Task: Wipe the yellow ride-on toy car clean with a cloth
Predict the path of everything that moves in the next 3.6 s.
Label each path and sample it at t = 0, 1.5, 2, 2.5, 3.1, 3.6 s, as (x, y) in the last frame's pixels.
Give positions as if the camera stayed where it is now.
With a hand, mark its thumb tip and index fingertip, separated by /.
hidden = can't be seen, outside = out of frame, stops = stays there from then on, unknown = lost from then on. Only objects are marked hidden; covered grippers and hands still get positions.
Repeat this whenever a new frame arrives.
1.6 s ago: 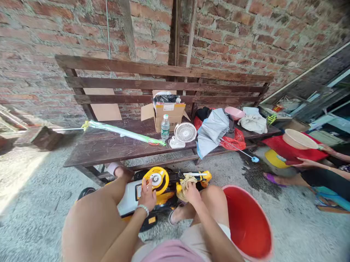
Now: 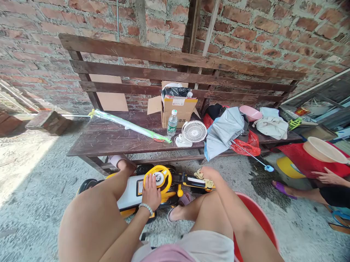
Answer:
pale yellow cloth: (201, 176) (200, 174) (176, 170) (191, 172) (176, 171) (206, 174)
right hand: (204, 177)/(202, 177) (202, 177)/(201, 175) (179, 172)/(177, 172) (192, 176)/(192, 174) (180, 175)/(179, 173) (206, 175)/(207, 174)

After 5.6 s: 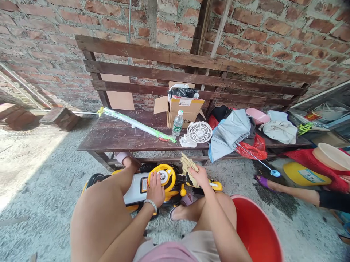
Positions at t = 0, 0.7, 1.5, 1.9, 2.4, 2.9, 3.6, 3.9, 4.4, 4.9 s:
pale yellow cloth: (189, 167) (185, 175) (193, 178) (184, 181) (188, 180) (208, 184) (211, 188) (215, 185) (211, 185) (194, 196)
right hand: (189, 170)/(189, 170) (186, 178)/(185, 177) (192, 175)/(194, 166) (188, 187)/(184, 179) (193, 178)/(191, 174) (213, 183)/(211, 180) (213, 185)/(210, 177) (220, 178)/(221, 177) (211, 181)/(210, 175) (200, 185)/(202, 186)

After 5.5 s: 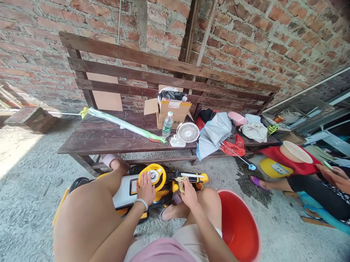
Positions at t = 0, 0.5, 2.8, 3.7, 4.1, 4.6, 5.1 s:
pale yellow cloth: (181, 183) (185, 185) (164, 188) (194, 182) (149, 176) (151, 171) (151, 178)
left hand: (152, 185)/(150, 173) (151, 185)/(150, 174) (151, 187)/(150, 174) (153, 187)/(150, 174) (153, 189)/(154, 179) (152, 189)/(152, 177) (151, 188)/(141, 174)
right hand: (185, 194)/(182, 187) (187, 190)/(186, 186) (171, 192)/(168, 186) (200, 176)/(200, 174) (150, 179)/(155, 171) (152, 172)/(154, 168) (151, 188)/(150, 185)

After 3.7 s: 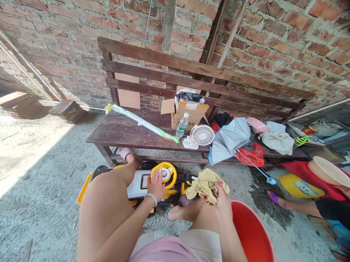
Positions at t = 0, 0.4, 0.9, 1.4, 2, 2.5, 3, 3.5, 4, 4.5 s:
pale yellow cloth: (206, 186) (161, 173) (162, 168) (162, 175) (155, 173) (167, 166) (168, 183) (172, 183) (158, 169) (161, 184)
left hand: (163, 184)/(161, 171) (162, 186)/(164, 176) (162, 186)/(162, 174) (161, 185)/(153, 169) (160, 181)/(154, 169) (158, 183)/(151, 171) (157, 180)/(150, 170) (158, 181)/(152, 171) (154, 175)/(157, 174) (154, 176)/(157, 176)
right hand: (213, 180)/(213, 179) (162, 176)/(167, 169) (163, 169)/(165, 165) (161, 184)/(160, 181) (156, 179)/(153, 177) (170, 167)/(166, 163) (169, 189)/(169, 186) (174, 187)/(172, 181) (158, 169)/(156, 168) (163, 193)/(161, 191)

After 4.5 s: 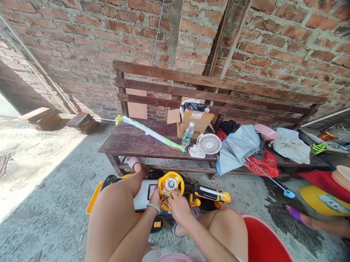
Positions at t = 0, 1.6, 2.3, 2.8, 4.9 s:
pale yellow cloth: (169, 195) (176, 184) (168, 179) (167, 184) (166, 194)
right hand: (171, 204)/(169, 203) (175, 189)/(176, 186) (169, 184)/(167, 181) (169, 191)/(167, 190) (165, 206)/(165, 202)

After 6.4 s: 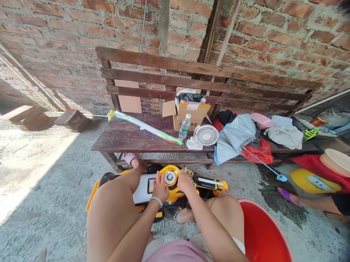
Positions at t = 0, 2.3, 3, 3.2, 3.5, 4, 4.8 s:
pale yellow cloth: (188, 174) (165, 209) (164, 211) (163, 211) (163, 212) hidden hidden
right hand: (181, 184)/(182, 170) (170, 198)/(170, 186) (173, 195)/(168, 181) (173, 195)/(167, 183) (166, 209)/(159, 201) (169, 201)/(163, 190) (165, 205)/(160, 197)

